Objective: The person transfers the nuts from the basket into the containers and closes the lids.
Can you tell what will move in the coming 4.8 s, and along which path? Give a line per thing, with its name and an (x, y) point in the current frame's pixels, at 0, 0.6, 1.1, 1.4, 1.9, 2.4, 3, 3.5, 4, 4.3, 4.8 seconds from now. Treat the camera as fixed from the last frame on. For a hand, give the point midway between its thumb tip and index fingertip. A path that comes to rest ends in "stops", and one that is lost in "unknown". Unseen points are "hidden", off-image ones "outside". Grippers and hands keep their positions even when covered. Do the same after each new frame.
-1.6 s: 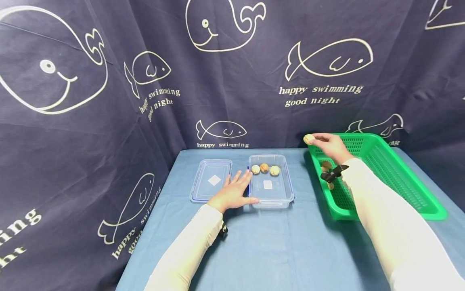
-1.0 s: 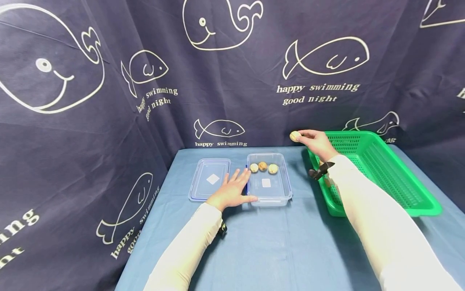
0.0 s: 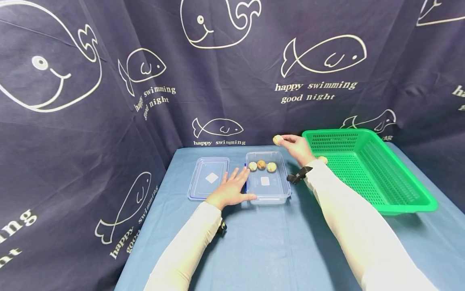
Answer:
pale round walnut: (278, 140) (275, 148) (274, 152) (273, 152) (257, 197) stops
right hand: (284, 138) (282, 147) (281, 151) (281, 151) (280, 150) (284, 143) (310, 132) (329, 135) (331, 144) (330, 150) (327, 156)

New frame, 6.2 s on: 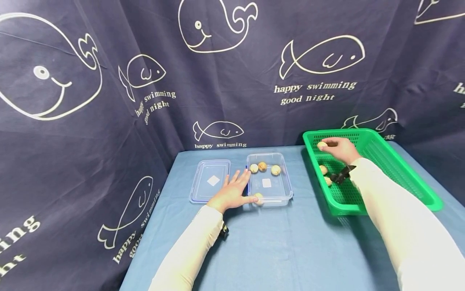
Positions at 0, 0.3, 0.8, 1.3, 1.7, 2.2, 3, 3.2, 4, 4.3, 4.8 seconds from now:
pale round walnut: (322, 145) (319, 143) (314, 141) (300, 140) (290, 142) (280, 147) (270, 157) (268, 159) (260, 165) (257, 169) (257, 175)
right hand: (325, 144) (322, 141) (317, 138) (304, 139) (295, 141) (284, 146) (274, 156) (272, 158) (263, 164) (262, 168) (260, 174)

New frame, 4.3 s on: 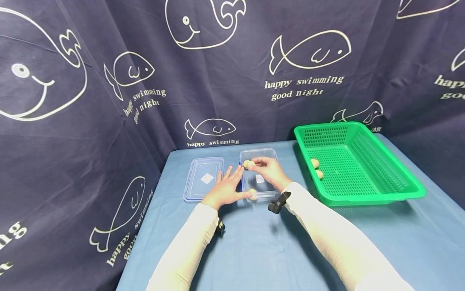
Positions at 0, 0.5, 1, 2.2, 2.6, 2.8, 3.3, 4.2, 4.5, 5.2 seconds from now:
pale round walnut: (250, 165) (250, 171) (249, 178) stops
pale round walnut: (315, 163) (315, 163) (315, 163) (315, 163) (315, 163) (315, 163) (315, 163) (315, 162) (314, 154) (310, 142)
right hand: (255, 164) (253, 170) (253, 174) (309, 132) (320, 140) (321, 144) (320, 154) (318, 161) (318, 153) (314, 140)

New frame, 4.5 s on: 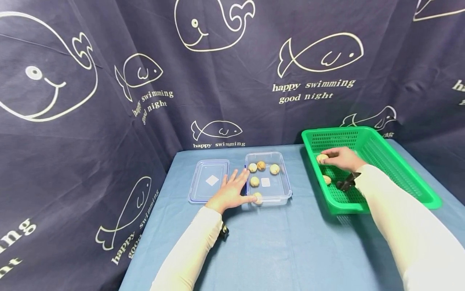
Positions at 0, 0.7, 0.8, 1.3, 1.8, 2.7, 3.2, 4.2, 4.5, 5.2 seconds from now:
pale round walnut: (322, 159) (318, 147) (316, 146) (306, 145) (289, 147) (268, 157) (259, 163) (254, 168) (256, 174) (259, 175)
right hand: (327, 158) (322, 145) (320, 144) (310, 143) (293, 145) (272, 155) (263, 161) (258, 167) (258, 166) (287, 143)

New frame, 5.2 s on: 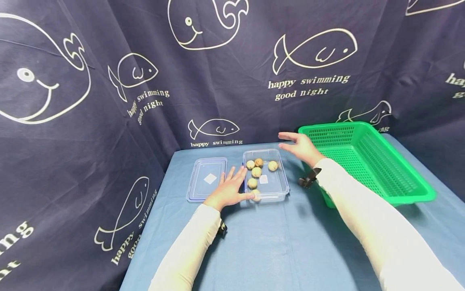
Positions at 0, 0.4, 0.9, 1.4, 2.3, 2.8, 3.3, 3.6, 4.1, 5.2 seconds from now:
pale round walnut: (324, 175) (324, 175) (324, 175) (324, 175) (324, 177) (322, 168) (322, 151) (313, 148) (293, 147) (258, 163)
right hand: (284, 140) (307, 138) (324, 150) (323, 161) (326, 175) (325, 168) (324, 150) (316, 145) (296, 145) (261, 162)

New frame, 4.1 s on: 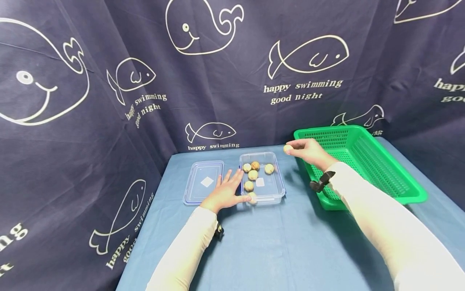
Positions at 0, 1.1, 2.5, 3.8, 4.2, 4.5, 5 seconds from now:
pale round walnut: (288, 150) (254, 165) (253, 177) stops
right hand: (291, 147) (257, 164) (266, 158) (277, 170) (278, 165) (265, 157) (230, 155)

